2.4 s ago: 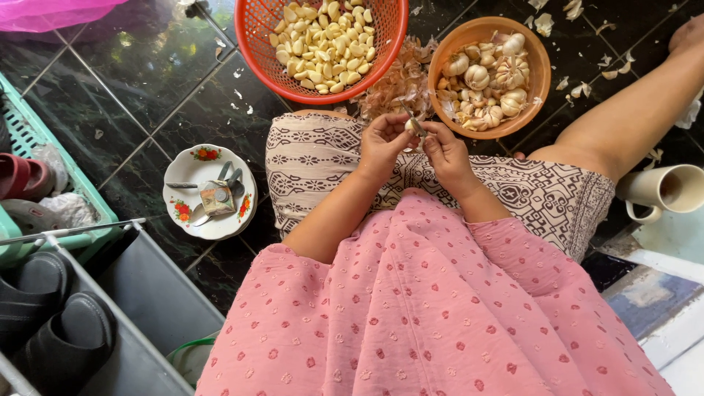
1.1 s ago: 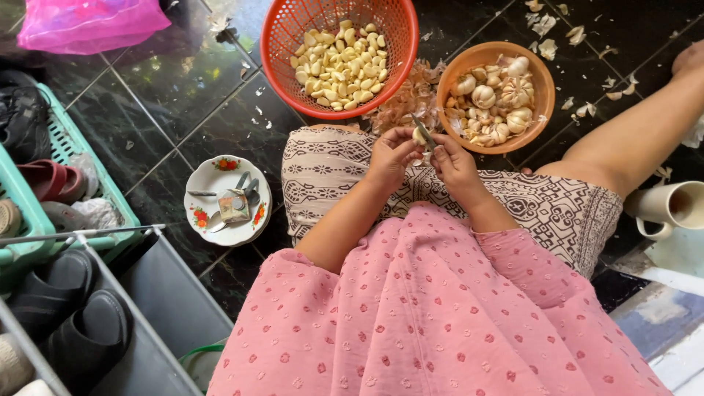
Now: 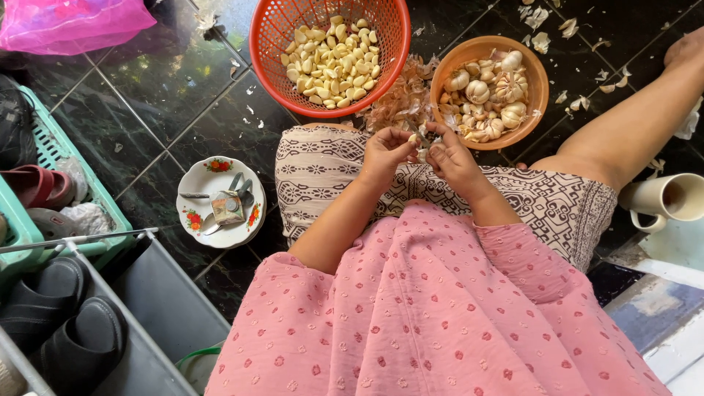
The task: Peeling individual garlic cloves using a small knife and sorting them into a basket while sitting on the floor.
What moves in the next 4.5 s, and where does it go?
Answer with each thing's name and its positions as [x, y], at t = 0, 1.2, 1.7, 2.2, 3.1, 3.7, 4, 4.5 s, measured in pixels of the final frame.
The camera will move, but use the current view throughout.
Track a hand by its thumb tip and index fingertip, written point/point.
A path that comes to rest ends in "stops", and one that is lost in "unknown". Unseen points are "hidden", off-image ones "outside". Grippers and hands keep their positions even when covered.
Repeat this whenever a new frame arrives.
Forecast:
small knife with teal handle: [427, 139] [428, 124] [418, 116] [439, 129] [479, 122] [428, 134] [420, 129] [419, 126]
garlic clove: [414, 140] [386, 122] hidden hidden hidden hidden hidden hidden
left hand: [417, 143]/[413, 135] [382, 121]/[387, 109] [343, 71]/[313, 60] [443, 213]/[447, 218] [443, 169]/[440, 165] [404, 125]/[397, 122] [406, 124]/[402, 121] [408, 128]/[404, 125]
right hand: [433, 145]/[424, 128] [438, 132]/[428, 117] [423, 119]/[422, 99] [442, 136]/[429, 134] [479, 127]/[464, 115] [434, 130]/[422, 124] [427, 129]/[415, 120] [425, 132]/[413, 125]

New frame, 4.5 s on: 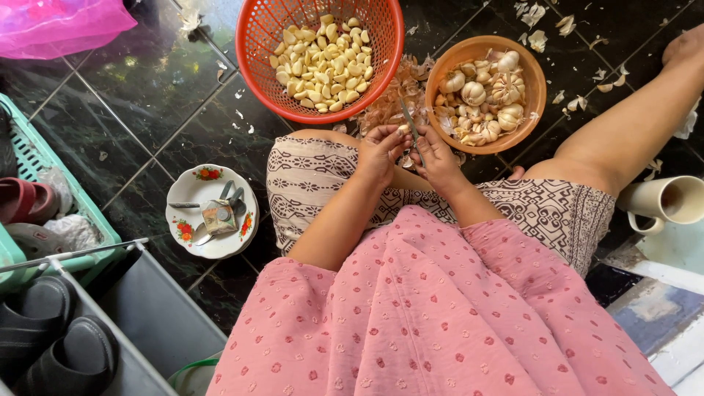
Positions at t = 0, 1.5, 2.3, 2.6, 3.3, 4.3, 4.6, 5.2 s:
small knife with teal handle: [412, 130] [412, 128] [415, 125] [429, 116] [406, 134] [413, 130] [414, 134] [412, 128]
left hand: [402, 131]/[398, 128] [405, 134]/[407, 142] [412, 137]/[411, 131] [408, 137]/[407, 128] [402, 137]/[393, 107] [407, 135]/[401, 127] stops
right hand: [420, 136]/[407, 129] [422, 140]/[413, 142] [422, 136]/[414, 136] [435, 128]/[430, 126] [419, 142]/[406, 133] [421, 139]/[412, 129] stops

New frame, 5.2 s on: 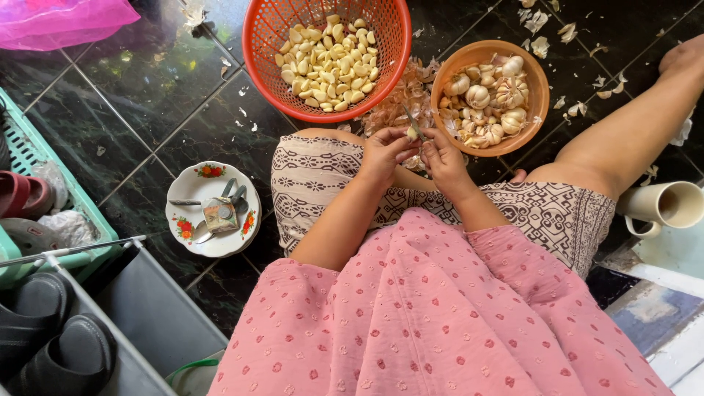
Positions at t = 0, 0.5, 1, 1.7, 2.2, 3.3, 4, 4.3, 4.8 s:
left hand: [413, 136]/[410, 130] [408, 136]/[408, 130] [412, 137]/[413, 130] [409, 133]/[409, 121] [409, 134]/[410, 128] [411, 136]/[410, 127] [404, 136]/[404, 118] [406, 135]/[395, 104] [406, 134]/[390, 106]

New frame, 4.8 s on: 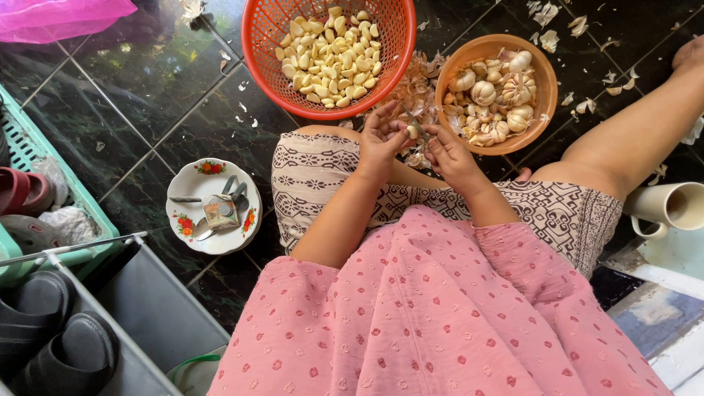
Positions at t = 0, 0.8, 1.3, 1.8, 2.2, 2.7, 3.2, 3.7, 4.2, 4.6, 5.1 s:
garlic clove: [412, 131] [413, 132] [412, 133] [408, 130] [409, 133] [410, 133] [395, 120] [399, 123] [403, 125] stops
left hand: [409, 131]/[393, 102] [410, 132]/[408, 117] [408, 132]/[406, 116] [406, 130]/[401, 115] [407, 130]/[402, 115] [405, 131]/[403, 115] [390, 120]/[390, 111] [399, 126]/[392, 114] stops

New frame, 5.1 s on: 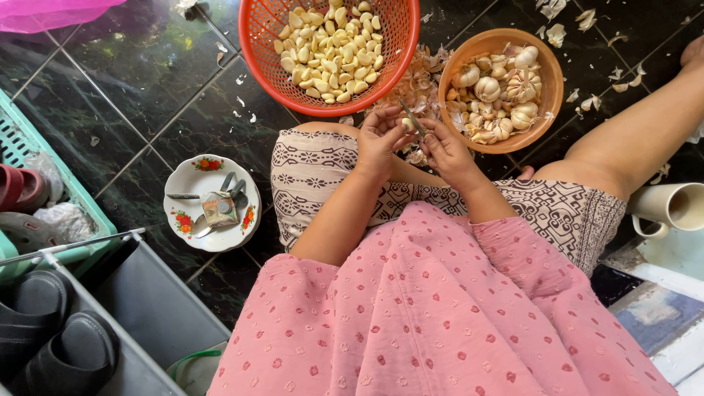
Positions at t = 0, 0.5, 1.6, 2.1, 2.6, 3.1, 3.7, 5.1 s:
small knife with teal handle: [418, 125] [429, 117] [484, 140] [525, 120] [521, 112] [519, 112] [487, 108] [503, 101]
garlic clove: hidden hidden hidden hidden hidden hidden [471, 95] [487, 104]
left hand: [407, 125]/[397, 109] [398, 119]/[391, 104] [420, 136]/[412, 134] [452, 104]/[444, 106] [451, 103]/[452, 102] [458, 105]/[463, 96] [472, 99]/[466, 94] [485, 108]/[480, 108]
right hand: [428, 133]/[416, 121] [438, 127]/[426, 114] [513, 121]/[469, 121] [533, 113]/[513, 104] [525, 106]/[509, 97] [523, 105]/[508, 96] [489, 113]/[484, 94] [509, 107]/[496, 105]

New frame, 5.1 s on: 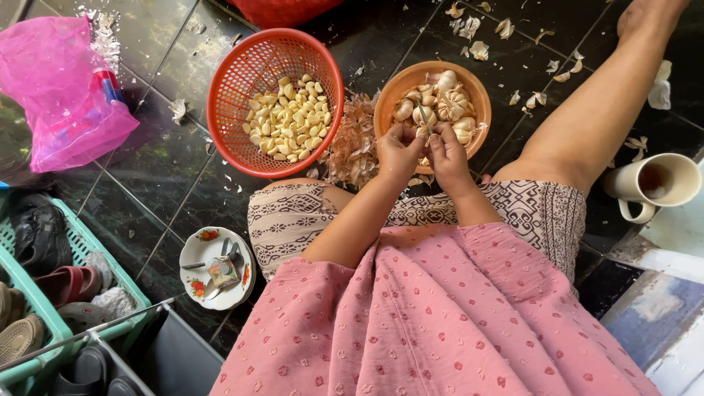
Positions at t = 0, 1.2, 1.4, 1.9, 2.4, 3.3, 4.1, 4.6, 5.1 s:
small knife with teal handle: [427, 128] [427, 125] [428, 121] [426, 123] [428, 136] [386, 154] [372, 167] [365, 170] [378, 148]
garlic clove: [421, 132] [420, 131] [419, 134] [419, 144] [417, 156] [379, 148] [371, 158] [369, 163] [361, 169]
left hand: [420, 136]/[417, 137] [421, 133]/[422, 126] [415, 140]/[418, 129] [420, 145]/[418, 138] [419, 160]/[420, 147] [376, 152]/[376, 141] [365, 157]/[368, 152] [365, 157]/[369, 161] [358, 171]/[359, 159]
right hand: [434, 131]/[423, 133] [434, 129]/[427, 135] [436, 128]/[429, 132] [435, 129]/[430, 133] [433, 130]/[429, 132] [392, 157]/[384, 151] [381, 170]/[370, 165] [377, 175]/[365, 170] [388, 156]/[378, 146]

